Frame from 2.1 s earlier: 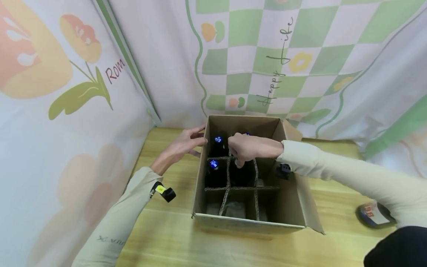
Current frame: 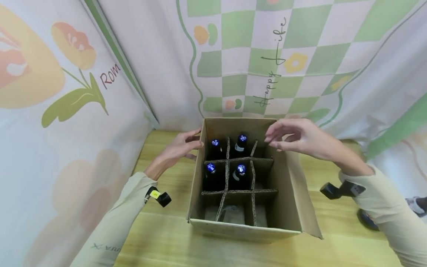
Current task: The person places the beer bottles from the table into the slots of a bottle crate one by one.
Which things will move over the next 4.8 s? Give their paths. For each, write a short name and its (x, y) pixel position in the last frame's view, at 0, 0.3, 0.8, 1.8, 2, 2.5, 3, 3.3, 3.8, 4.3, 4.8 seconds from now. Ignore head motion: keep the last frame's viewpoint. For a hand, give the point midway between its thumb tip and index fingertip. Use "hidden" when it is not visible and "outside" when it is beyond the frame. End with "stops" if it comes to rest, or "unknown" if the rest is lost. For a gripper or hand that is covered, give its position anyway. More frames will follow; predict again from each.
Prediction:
brown beer bottle with blue cap: (394, 213) (394, 213) (394, 213) (384, 209) (385, 209) (380, 194) (336, 155) (323, 148) (322, 150) (331, 127) (325, 111)
right hand: (279, 142) (301, 139) (336, 142) outside outside (420, 177) (358, 138) (339, 130) (337, 130) (350, 104) (355, 87)

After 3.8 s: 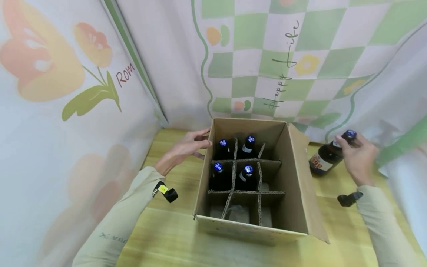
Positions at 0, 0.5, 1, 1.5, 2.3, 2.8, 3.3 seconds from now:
brown beer bottle with blue cap: (330, 155) (340, 133) (333, 119) (279, 159) (239, 192) (238, 203) hidden
right hand: (348, 134) (362, 109) (367, 93) (314, 121) (250, 170) (243, 193) unknown

